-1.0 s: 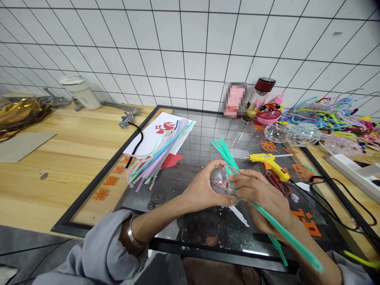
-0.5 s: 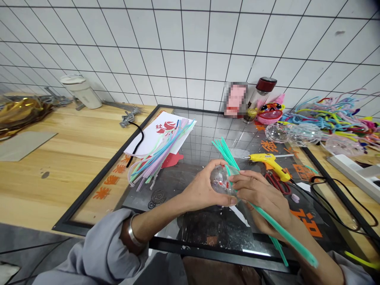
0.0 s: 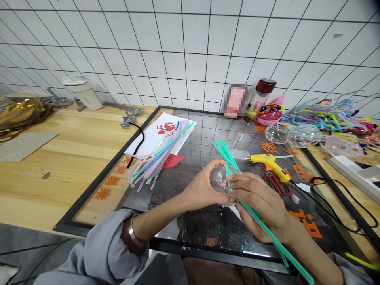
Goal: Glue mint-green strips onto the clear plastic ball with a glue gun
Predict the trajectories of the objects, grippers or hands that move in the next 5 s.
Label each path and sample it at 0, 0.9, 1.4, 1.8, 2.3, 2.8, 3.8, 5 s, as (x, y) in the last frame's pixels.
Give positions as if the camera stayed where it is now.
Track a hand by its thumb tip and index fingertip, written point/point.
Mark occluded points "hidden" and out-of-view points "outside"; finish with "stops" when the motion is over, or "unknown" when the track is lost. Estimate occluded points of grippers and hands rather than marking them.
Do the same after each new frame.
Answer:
clear plastic ball: (223, 181) (223, 183) (223, 184) (223, 185) (223, 185) (223, 185) (231, 195) (231, 196)
mint-green strip: (265, 229) (266, 229) (265, 230) (262, 230) (262, 231) (262, 232) (255, 235) (257, 236)
left hand: (236, 203)/(228, 167) (238, 201)/(227, 165) (231, 179)/(229, 167) (232, 180)/(229, 167) (231, 181)/(229, 166) (232, 182)/(229, 167) (237, 193)/(234, 173) (236, 193)/(234, 173)
right hand: (242, 204)/(230, 201) (233, 205)/(227, 193) (232, 205)/(228, 190) (231, 205)/(225, 194) (231, 207)/(229, 196) (232, 207)/(230, 190) (246, 183)/(231, 172) (242, 183)/(228, 173)

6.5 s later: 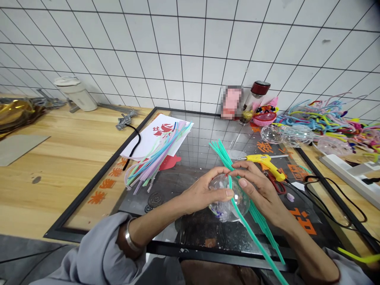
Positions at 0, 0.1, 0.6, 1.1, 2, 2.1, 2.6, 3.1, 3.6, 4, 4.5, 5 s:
clear plastic ball: (229, 197) (229, 197) (230, 198) (230, 198) (227, 193) (226, 191) (224, 190) (226, 193) (225, 192) (225, 193) (220, 183) (220, 181)
mint-green strip: (253, 235) (252, 235) (253, 236) (253, 236) (261, 236) (264, 234) (266, 223) (268, 227) (266, 224) (269, 229) (259, 210) (256, 186)
left hand: (235, 194)/(232, 177) (234, 194)/(233, 177) (236, 195)/(233, 167) (235, 195)/(231, 165) (232, 186)/(227, 160) (231, 183)/(226, 159) (229, 176)/(225, 161) (229, 178)/(226, 164) (230, 178)/(224, 165) (230, 180)/(225, 166) (227, 171)/(218, 162) (222, 165)/(216, 164)
right hand: (238, 181)/(226, 175) (238, 182)/(226, 175) (237, 182)/(226, 177) (243, 172)/(230, 171) (241, 191)/(225, 180) (241, 193)/(226, 176) (227, 237)/(222, 172) (228, 238)/(223, 173) (222, 233)/(221, 174) (221, 230)/(222, 176) (237, 192)/(229, 187) (221, 207)/(228, 164)

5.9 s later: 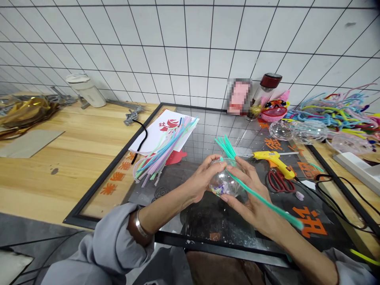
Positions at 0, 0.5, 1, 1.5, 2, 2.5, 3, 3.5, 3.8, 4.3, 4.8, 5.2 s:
clear plastic ball: (224, 179) (225, 179) (230, 177) (228, 175) (232, 181) (231, 181) (230, 181) (231, 183) (231, 185) (231, 185) (229, 182) (228, 179)
mint-green strip: (259, 197) (256, 201) (268, 198) (274, 187) (270, 184) (266, 166) (264, 164) (267, 164) (267, 168) (267, 168) (265, 165) (260, 157)
left hand: (229, 162)/(223, 161) (229, 160)/(225, 162) (231, 175)/(226, 155) (238, 204)/(230, 151) (242, 214)/(237, 158) (237, 201)/(233, 162) (238, 205)/(231, 161) (239, 211)/(237, 161) (239, 212)/(238, 164) (241, 215)/(238, 165) (237, 200)/(235, 164) (238, 196)/(231, 160)
right hand: (225, 196)/(227, 167) (226, 195)/(225, 169) (230, 195)/(230, 170) (233, 192)/(235, 166) (230, 191)/(231, 166) (234, 188)/(230, 169) (236, 188)/(232, 170) (237, 193)/(235, 171) (236, 194)/(234, 173) (235, 194)/(233, 173) (237, 187)/(231, 170) (236, 188)/(231, 165)

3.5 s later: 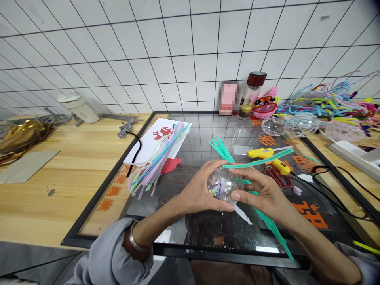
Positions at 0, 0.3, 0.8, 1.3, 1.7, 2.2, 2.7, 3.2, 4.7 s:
mint-green strip: (258, 163) (259, 167) (259, 167) (257, 164) (251, 157) (251, 156) (254, 159) (256, 163) (266, 174)
left hand: (235, 214)/(230, 163) (236, 215)/(231, 165) (238, 217)/(231, 166) (233, 203)/(229, 165) (232, 198)/(224, 162) (234, 205)/(225, 161) (234, 202)/(225, 162) (233, 201)/(226, 162) (240, 215)/(229, 169)
right hand: (231, 195)/(228, 173) (231, 197)/(227, 175) (229, 197)/(227, 175) (231, 189)/(224, 173) (231, 190)/(224, 167) (231, 193)/(225, 169) (231, 194)/(226, 170) (232, 191)/(227, 171) (242, 180)/(238, 175)

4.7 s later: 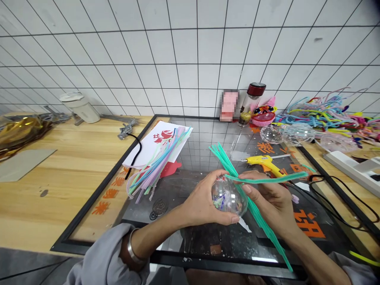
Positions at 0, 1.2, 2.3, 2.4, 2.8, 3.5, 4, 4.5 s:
clear plastic ball: (229, 197) (222, 185) (222, 184) (221, 185) (222, 185) (224, 190) stops
mint-green strip: (265, 181) (237, 144) (240, 148) (240, 148) (244, 149) (251, 160) (255, 166) (254, 163)
yellow glue gun: (266, 163) (278, 149) (264, 158) (263, 159) (268, 162) stops
left hand: (239, 222)/(229, 175) (232, 198)/(217, 164) (232, 202)/(217, 166) (233, 201)/(218, 166) (234, 203)/(220, 166) (237, 215)/(222, 169) (237, 219)/(223, 170) (237, 215)/(224, 171)
right hand: (242, 187)/(238, 182) (271, 160)/(284, 164) (262, 162)/(271, 165) (262, 160)/(270, 159) (240, 187)/(233, 166) (234, 203)/(227, 175) stops

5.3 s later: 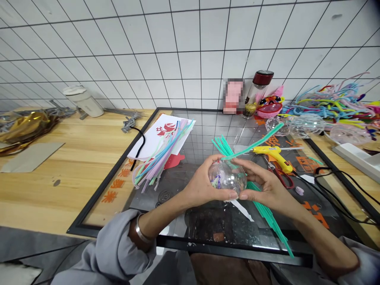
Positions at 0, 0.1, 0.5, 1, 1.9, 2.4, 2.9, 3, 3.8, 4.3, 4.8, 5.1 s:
clear plastic ball: (227, 179) (227, 178) (227, 178) (228, 179) (230, 183) (231, 185) (229, 181) (229, 179) (223, 175) (223, 174) (221, 172) (220, 171)
mint-green strip: (255, 146) (245, 137) (248, 140) (254, 146) (269, 163) (275, 181) (269, 175) (268, 165) (250, 150) (248, 148) (240, 140) (237, 137)
yellow glue gun: (273, 154) (273, 154) (273, 154) (273, 154) (273, 154) (273, 154) (273, 154) (273, 154) (271, 153) (270, 152) (276, 142) (274, 150)
left hand: (238, 197)/(226, 160) (238, 196)/(225, 160) (237, 197)/(225, 159) (239, 201)/(227, 161) (239, 203)/(230, 163) (239, 205)/(235, 166) (239, 200)/(230, 162) (238, 199)/(230, 161) (233, 190)/(221, 158) (232, 189)/(221, 158) (231, 183)/(219, 155) (230, 181)/(218, 154)
right hand: (236, 195)/(231, 162) (234, 197)/(230, 161) (235, 198)/(229, 164) (237, 200)/(231, 167) (247, 176)/(240, 165) (244, 176)/(238, 175) (243, 175)/(238, 169) (244, 174)/(240, 167) (267, 155)/(277, 158) (264, 157)/(279, 164) (270, 152)/(278, 153) (261, 162)/(275, 165)

